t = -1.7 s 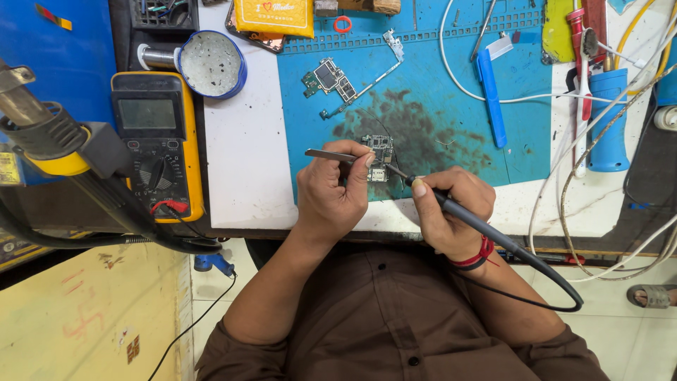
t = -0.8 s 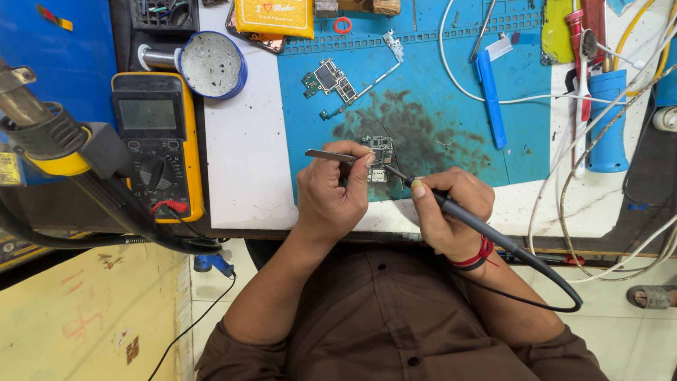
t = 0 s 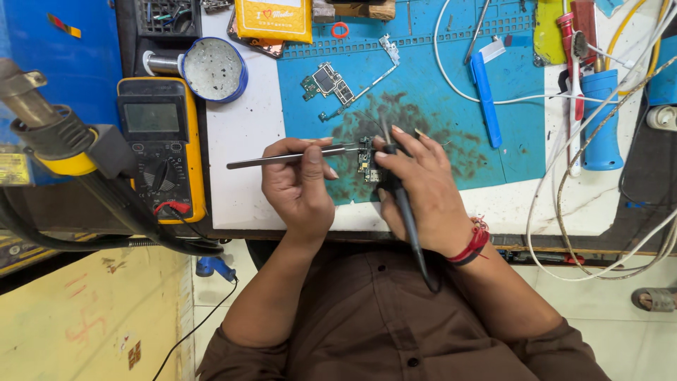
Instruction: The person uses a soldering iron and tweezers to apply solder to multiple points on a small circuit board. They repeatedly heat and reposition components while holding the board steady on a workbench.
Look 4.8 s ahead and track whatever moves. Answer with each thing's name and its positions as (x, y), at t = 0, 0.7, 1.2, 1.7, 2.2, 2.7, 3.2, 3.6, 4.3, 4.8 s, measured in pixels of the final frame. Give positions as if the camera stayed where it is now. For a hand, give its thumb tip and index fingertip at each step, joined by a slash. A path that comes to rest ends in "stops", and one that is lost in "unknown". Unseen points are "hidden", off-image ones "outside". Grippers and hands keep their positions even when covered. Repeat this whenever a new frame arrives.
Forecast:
black soldering iron: (401, 199) (438, 187) (445, 218) (443, 216) (436, 219) (406, 204) (438, 196) (440, 213) stops
metal tweezers: (293, 158) (329, 151) (343, 157) (342, 156) (331, 173) (308, 179) (325, 191) (328, 168) (335, 173) (334, 170)
small rectangular circuit board: (370, 161) (388, 152) (390, 154) (389, 155) (387, 165) (377, 168) (382, 151) stops
left hand: (315, 151)/(308, 144) (358, 149)/(354, 144) (371, 154)/(366, 150) (371, 154)/(366, 151) (360, 170)/(353, 162) (340, 176)/(332, 167) (352, 185)/(344, 173) (361, 163)/(357, 156) stops
right hand: (390, 192)/(384, 158) (411, 168)/(441, 136) (413, 191)/(421, 191) (410, 190)/(420, 189) (408, 193)/(409, 179) (384, 188)/(393, 158) (414, 168)/(433, 147) (409, 188)/(416, 185) stops

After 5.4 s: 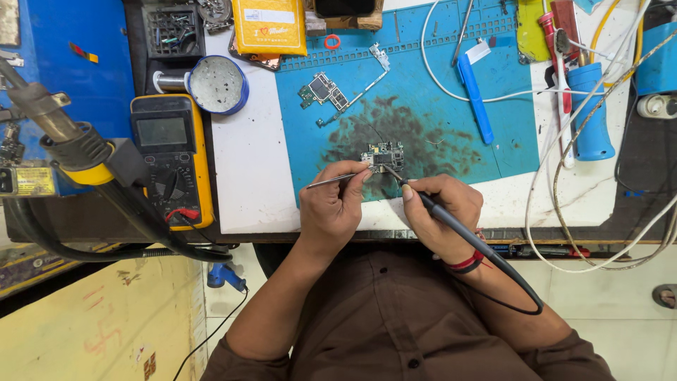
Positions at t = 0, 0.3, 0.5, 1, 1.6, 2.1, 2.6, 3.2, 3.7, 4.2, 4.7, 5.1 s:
black soldering iron: (440, 213) (437, 215) (445, 211) (420, 206) (440, 197) (442, 207) (442, 210) (439, 209) stops
metal tweezers: (337, 178) (339, 178) (339, 178) (340, 175) (334, 163) (343, 174) (345, 175) (343, 174) stops
right hand: (407, 188)/(413, 185) (406, 190)/(411, 187) (413, 187)/(418, 184) (401, 180)/(406, 161) (413, 167)/(426, 150) (409, 184)/(415, 181) (410, 186)/(415, 183) (407, 186)/(412, 182) stops

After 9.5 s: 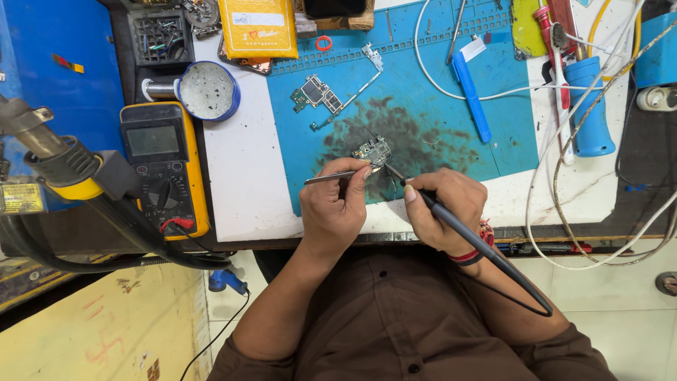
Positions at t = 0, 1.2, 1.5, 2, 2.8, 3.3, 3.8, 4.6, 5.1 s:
black soldering iron: (442, 213) (416, 199) (412, 197) (444, 190) (447, 194) (447, 194) (446, 192) (405, 190) (388, 188)
metal tweezers: (337, 176) (339, 177) (314, 176) (328, 181) (336, 173) (333, 170) (333, 167) (299, 187) (299, 218)
small rectangular circuit board: (372, 153) (371, 164) (372, 168) (375, 169) (377, 173) (377, 174) (377, 171) (372, 168) (369, 166)
left hand: (367, 169)/(362, 162) (366, 174)/(364, 173) (345, 168)/(345, 161) (359, 170)/(352, 151) (365, 162)/(363, 152) (363, 160)/(361, 153) (363, 156)/(360, 149) (329, 174)/(323, 163) (330, 193)/(321, 181)
right hand: (408, 186)/(414, 184) (399, 171)/(394, 153) (382, 184)/(391, 149) (414, 161)/(427, 142) (414, 171)/(416, 167) (414, 172)/(417, 168) (414, 169)/(417, 165) (386, 194)/(387, 149) (357, 180)/(376, 134)

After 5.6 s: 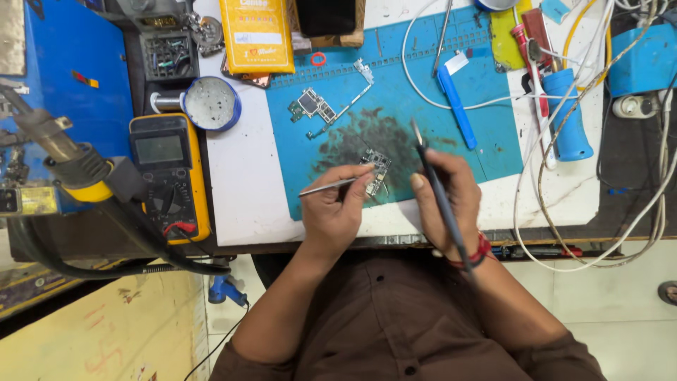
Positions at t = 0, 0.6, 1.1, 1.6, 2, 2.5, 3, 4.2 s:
black soldering iron: (441, 198) (451, 217) (451, 218) (450, 216) (448, 216) (455, 214) (450, 213) (422, 203)
metal tweezers: (333, 185) (347, 194) (342, 190) (343, 188) (343, 188) (342, 187) (343, 186) (329, 177)
left hand: (366, 177)/(366, 167) (379, 184)/(376, 173) (372, 181)/(369, 172) (372, 180)/(369, 172) (372, 180)/(368, 173) (372, 180)/(369, 171) (371, 178)/(367, 170) (359, 170)/(357, 165)
right hand: (417, 178)/(432, 155) (419, 193)/(424, 192) (419, 193)/(423, 192) (417, 193)/(422, 191) (415, 192)/(420, 191) (421, 191)/(425, 189) (417, 189)/(421, 188) (403, 188)/(401, 161)

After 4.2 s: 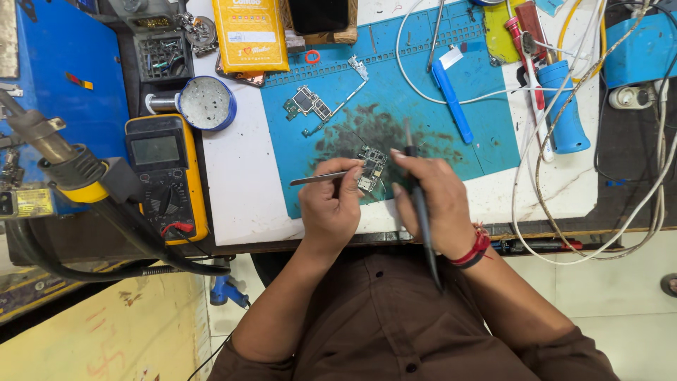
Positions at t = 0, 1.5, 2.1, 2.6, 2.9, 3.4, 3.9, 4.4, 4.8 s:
black soldering iron: (420, 201) (435, 212) (435, 212) (435, 205) (427, 219) (430, 221) (433, 224) (431, 222) (428, 221)
small rectangular circuit board: (370, 169) (363, 162) (363, 161) (362, 159) (363, 161) stops
right hand: (400, 186)/(398, 159) (402, 192)/(408, 189) (402, 192)/(406, 189) (403, 184)/(410, 172) (397, 194)/(401, 193) (398, 197)/(404, 197) (401, 200)/(407, 200) (399, 199)/(405, 200) (397, 198)/(401, 197)

